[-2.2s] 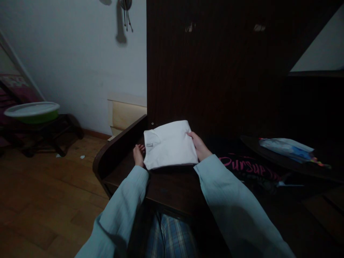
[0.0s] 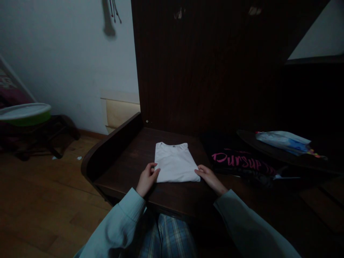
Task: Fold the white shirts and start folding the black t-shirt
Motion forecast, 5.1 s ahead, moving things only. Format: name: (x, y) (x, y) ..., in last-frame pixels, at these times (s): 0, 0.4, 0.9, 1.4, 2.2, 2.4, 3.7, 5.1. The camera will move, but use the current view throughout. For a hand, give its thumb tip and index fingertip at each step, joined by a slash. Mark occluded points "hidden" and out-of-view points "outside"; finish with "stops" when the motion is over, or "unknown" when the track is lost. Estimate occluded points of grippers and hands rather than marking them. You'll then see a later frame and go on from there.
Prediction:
white t-shirt: (175, 163) (174, 162) (175, 165) (176, 167) (173, 167) (173, 166) (173, 168) (174, 170)
left hand: (159, 170)/(157, 166) (158, 170)/(157, 166) (156, 174)/(154, 168) (155, 173)/(155, 167) (193, 189)/(194, 190) (194, 191)/(194, 193) (160, 143)/(159, 146) (165, 146)/(166, 145)
right hand: (193, 170)/(196, 172) (193, 174)/(195, 173) (195, 177)/(199, 178) (191, 181)/(197, 181) (187, 150)/(187, 149) (187, 150)/(187, 148) (180, 161)/(183, 154) (180, 161)/(183, 154)

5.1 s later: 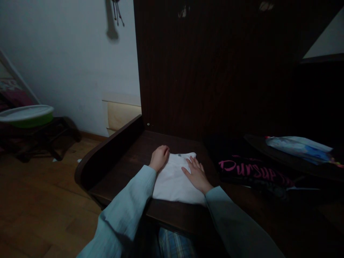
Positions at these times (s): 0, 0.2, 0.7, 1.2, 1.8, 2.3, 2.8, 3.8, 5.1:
white t-shirt: (177, 178) (178, 178) (177, 178) (177, 176) (179, 177) (179, 178) (180, 177) (204, 155) (243, 151)
left hand: (168, 151)/(169, 150) (173, 158)/(173, 154) (163, 152)/(167, 150) (156, 155)/(156, 157) (165, 168)/(160, 168) (165, 166)/(162, 158) (168, 169)/(168, 160) (189, 158)/(184, 141) (236, 153)/(234, 146)
right hand: (183, 168)/(186, 160) (183, 168)/(186, 160) (188, 165)/(190, 157) (194, 166)/(195, 161) (193, 171)/(199, 177) (194, 168)/(197, 172) (194, 168)/(194, 164) (214, 146)/(212, 132) (254, 149)/(254, 142)

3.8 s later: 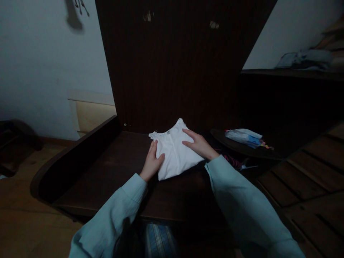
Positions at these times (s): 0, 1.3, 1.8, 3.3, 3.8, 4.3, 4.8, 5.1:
white t-shirt: (175, 150) (207, 144) (201, 145) (208, 148) stops
left hand: (163, 154)/(158, 140) (202, 146)/(201, 140) (214, 165)/(211, 156) unknown
right hand: (183, 142)/(181, 130) (216, 141)/(216, 136) (200, 141)/(204, 138) (159, 169)/(162, 158) stops

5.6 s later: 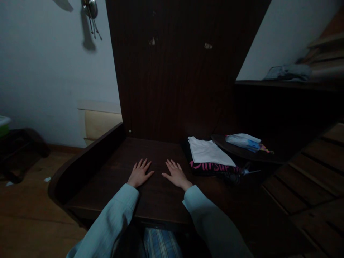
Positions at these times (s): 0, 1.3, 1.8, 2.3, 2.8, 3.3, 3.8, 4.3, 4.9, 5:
white t-shirt: (209, 152) (200, 151) (206, 152) (180, 143) (170, 159) (168, 162) (165, 161) (170, 172) (168, 166) (168, 159)
left hand: (153, 171)/(151, 162) (150, 171)/(150, 164) (150, 170)/(151, 164) (141, 158)/(148, 156) (147, 168)/(150, 161) (151, 169)/(149, 170) (148, 166)/(146, 164) (153, 176)/(154, 174) (152, 174)/(154, 169) (153, 175)/(153, 168)

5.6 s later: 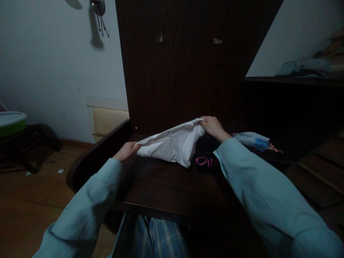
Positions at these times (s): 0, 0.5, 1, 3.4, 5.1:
white t-shirt: (173, 143) (142, 99) (152, 136) (123, 152) (114, 159)
left hand: (143, 146)/(141, 150) (84, 48)/(87, 49) (115, 61)/(115, 72) (110, 142)/(108, 139) (166, 165)/(168, 162)
right hand: (201, 122)/(198, 125) (212, 64)/(205, 60) (186, 69)/(186, 71) (153, 153)/(151, 147) unknown

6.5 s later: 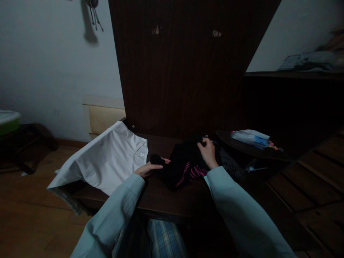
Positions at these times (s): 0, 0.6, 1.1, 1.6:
black t-shirt with pink lettering: (187, 165) (186, 164) (192, 156) (189, 131)
left hand: (162, 167)/(165, 162) (148, 151)/(149, 149) (154, 150)/(152, 147) (140, 111)/(140, 108)
right hand: (198, 143)/(200, 143) (190, 179)/(184, 171) (224, 128)/(220, 128) (245, 95)/(249, 98)

